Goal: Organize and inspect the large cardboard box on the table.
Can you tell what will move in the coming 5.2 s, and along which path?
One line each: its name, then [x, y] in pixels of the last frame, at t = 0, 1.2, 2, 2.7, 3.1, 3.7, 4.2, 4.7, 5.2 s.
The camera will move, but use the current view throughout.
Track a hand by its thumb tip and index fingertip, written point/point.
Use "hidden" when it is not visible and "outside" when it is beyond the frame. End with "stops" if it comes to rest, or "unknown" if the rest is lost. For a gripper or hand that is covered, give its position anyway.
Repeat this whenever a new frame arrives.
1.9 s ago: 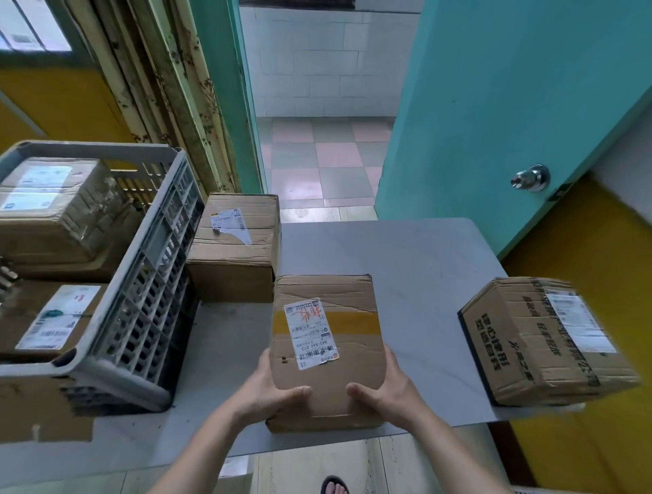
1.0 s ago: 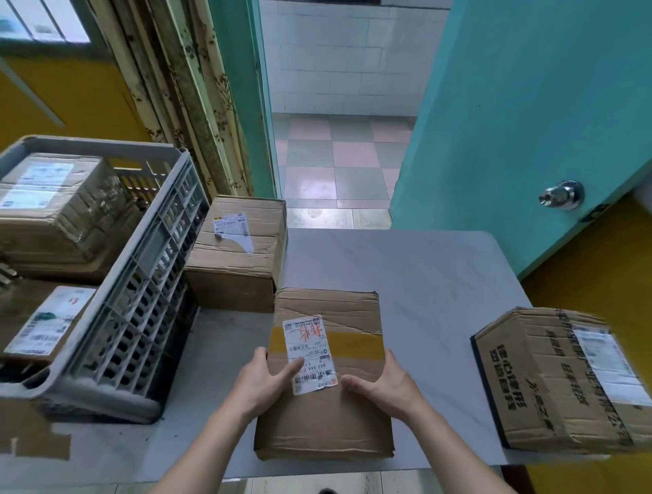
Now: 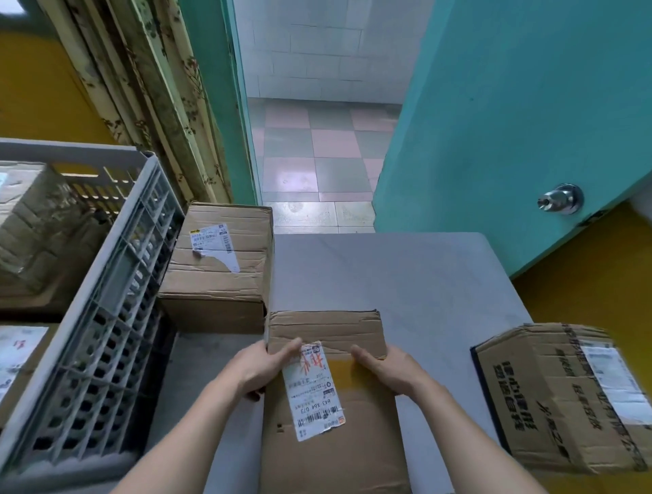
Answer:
large cardboard box with yellow tape: [331, 402] [336, 387] [345, 372] [337, 381] [336, 375] [337, 369] [347, 357] [334, 373] [331, 376]
left hand: [302, 331]/[284, 352] [294, 296]/[293, 326] [326, 338]/[273, 321] [312, 329]/[270, 325] [305, 300]/[268, 322] [297, 280]/[278, 320] [298, 285]/[290, 307] [328, 401]/[285, 346] [321, 404]/[265, 357]
right hand: [349, 341]/[367, 339] [374, 294]/[372, 321] [379, 350]/[397, 308] [373, 339]/[382, 324] [378, 308]/[388, 317] [375, 288]/[390, 324] [397, 281]/[408, 309] [354, 400]/[380, 354] [349, 413]/[373, 374]

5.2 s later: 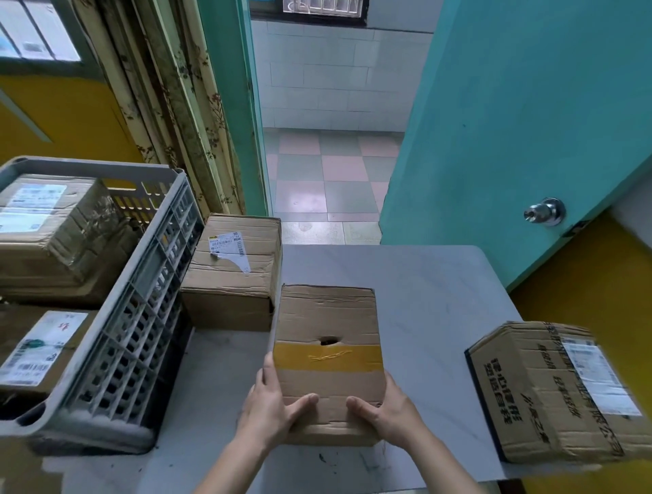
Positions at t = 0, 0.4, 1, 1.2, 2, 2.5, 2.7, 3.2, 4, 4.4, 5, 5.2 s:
large cardboard box with yellow tape: [328, 365] [328, 363] [329, 362] [330, 376] [333, 375] [332, 378] [330, 381] [334, 378] [335, 324] [335, 339] [337, 348] [337, 349]
left hand: [318, 389]/[270, 347] [309, 360]/[278, 360] [308, 328]/[286, 331] [301, 311]/[276, 335] [298, 289]/[280, 315] [298, 293]/[282, 319] [301, 302]/[281, 317] [301, 302]/[287, 317] [297, 272]/[300, 275] [322, 303]/[289, 289] [315, 298]/[278, 299] [306, 279]/[278, 304]
right hand: [342, 395]/[369, 368] [344, 361]/[377, 347] [346, 324]/[369, 334] [358, 302]/[376, 345] [357, 281]/[362, 307] [333, 348]/[386, 309] [335, 348]/[388, 315] [350, 328]/[383, 316] [384, 276]/[391, 276] [362, 304]/[379, 295] [361, 302]/[387, 306] [369, 279]/[386, 313]

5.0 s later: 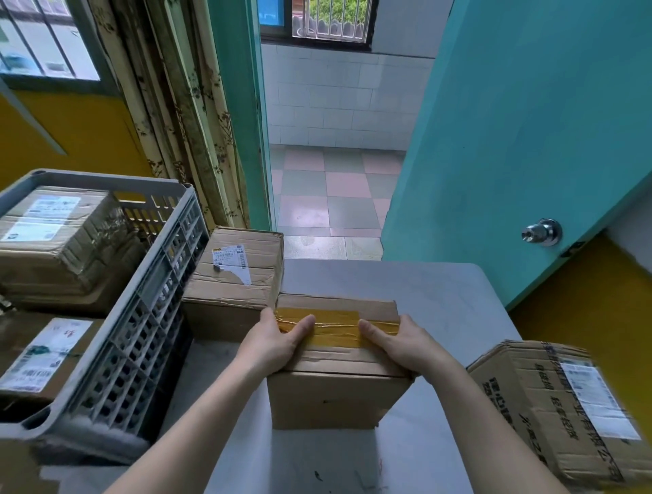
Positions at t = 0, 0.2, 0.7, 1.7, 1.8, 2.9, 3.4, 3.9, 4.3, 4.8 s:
large cardboard box with yellow tape: [334, 361] [334, 361] [335, 365] [333, 348] [333, 351] [345, 345] [346, 355] stops
left hand: [314, 310]/[278, 310] [306, 291]/[278, 315] [302, 278]/[280, 315] [308, 350]/[292, 334] [310, 364]/[289, 344] [307, 354]/[305, 347] [346, 377]/[318, 358] [344, 347]/[316, 352] [339, 318]/[315, 323] [337, 293]/[315, 305]
right hand: [359, 315]/[385, 319] [367, 292]/[383, 326] [379, 280]/[390, 326] [369, 347]/[380, 349] [367, 361]/[379, 357] [375, 356]/[392, 348] [349, 377]/[365, 350] [351, 350]/[363, 342] [352, 321]/[360, 325] [357, 291]/[363, 309]

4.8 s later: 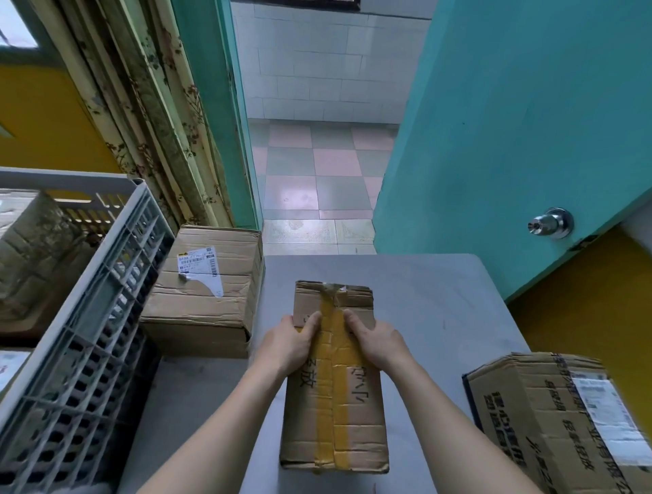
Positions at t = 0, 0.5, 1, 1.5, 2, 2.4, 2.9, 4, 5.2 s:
large cardboard box with yellow tape: [334, 379] [334, 377] [334, 377] [337, 368] [329, 393] [327, 381] [325, 376] [318, 376] [319, 368]
left hand: [322, 309]/[298, 318] [318, 282]/[297, 304] [320, 316]/[298, 326] [299, 319]/[275, 309] [287, 370]/[277, 350] [278, 375]/[274, 370] [303, 359]/[287, 363] [305, 372]/[280, 353] [296, 279]/[284, 316]
right hand: [345, 306]/[353, 322] [346, 280]/[352, 307] [376, 305]/[356, 338] [380, 339]/[389, 352] [362, 371]/[375, 363] [392, 351]/[378, 363] [348, 368]/[387, 348] [324, 371]/[343, 349] [337, 276]/[348, 307]

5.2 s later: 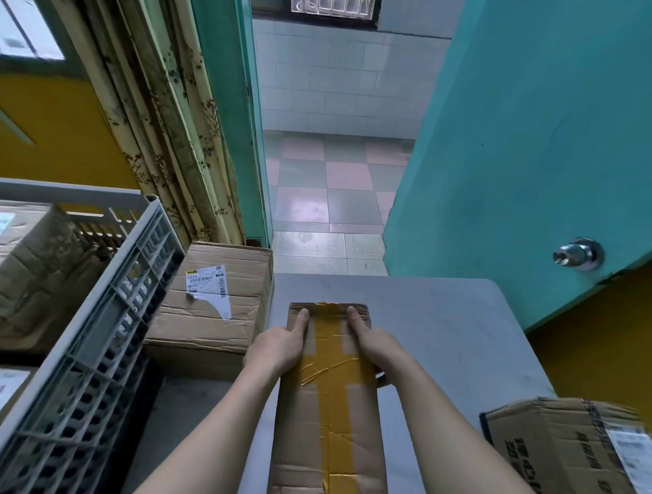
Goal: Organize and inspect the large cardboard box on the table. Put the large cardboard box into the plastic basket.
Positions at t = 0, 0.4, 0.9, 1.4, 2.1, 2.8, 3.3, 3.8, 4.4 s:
large cardboard box with yellow tape: [328, 402] [331, 397] [319, 392] [351, 410] [359, 362] [125, 318] outside outside outside
left hand: [308, 305]/[293, 342] [312, 319]/[295, 344] [287, 343]/[285, 362] [310, 382]/[319, 385] [301, 365]/[301, 344] outside outside outside outside
right hand: [350, 303]/[360, 335] [363, 302]/[357, 344] [367, 378]/[360, 404] [397, 414]/[416, 413] [420, 363]/[425, 348] [175, 283]/[199, 253] outside outside outside

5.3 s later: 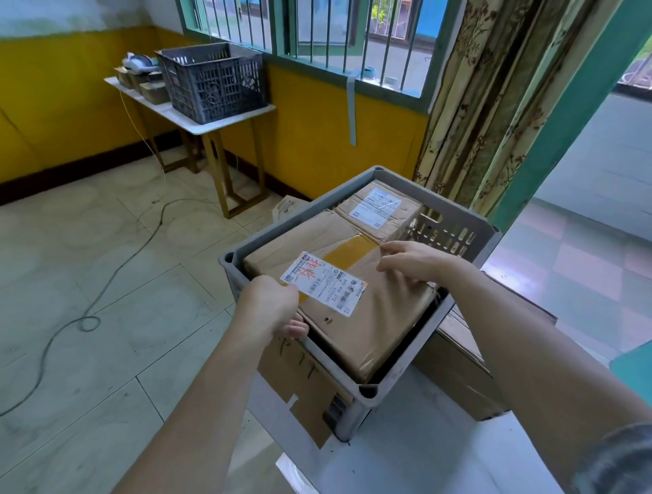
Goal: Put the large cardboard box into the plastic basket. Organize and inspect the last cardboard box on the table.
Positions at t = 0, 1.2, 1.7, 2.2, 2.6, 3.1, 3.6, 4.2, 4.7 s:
large cardboard box with yellow tape: [341, 290] [326, 293] stops
small cardboard box with torn white label: [474, 362] [474, 362] [487, 344] [482, 344] [495, 389] [505, 471] [496, 467] stops
left hand: [288, 290]/[292, 305] [487, 303]/[486, 312] [492, 341]/[466, 320] [475, 341]/[446, 319] [491, 394]/[462, 380] [510, 493]/[466, 449] outside/[468, 445] [527, 459]/[475, 403] [526, 414]/[473, 388]
right hand: [378, 265]/[378, 244] [566, 298]/[554, 301] [564, 365]/[566, 365] [525, 378]/[523, 372] [554, 432]/[552, 440] outside outside [561, 490]/[571, 489] [580, 453]/[587, 472]

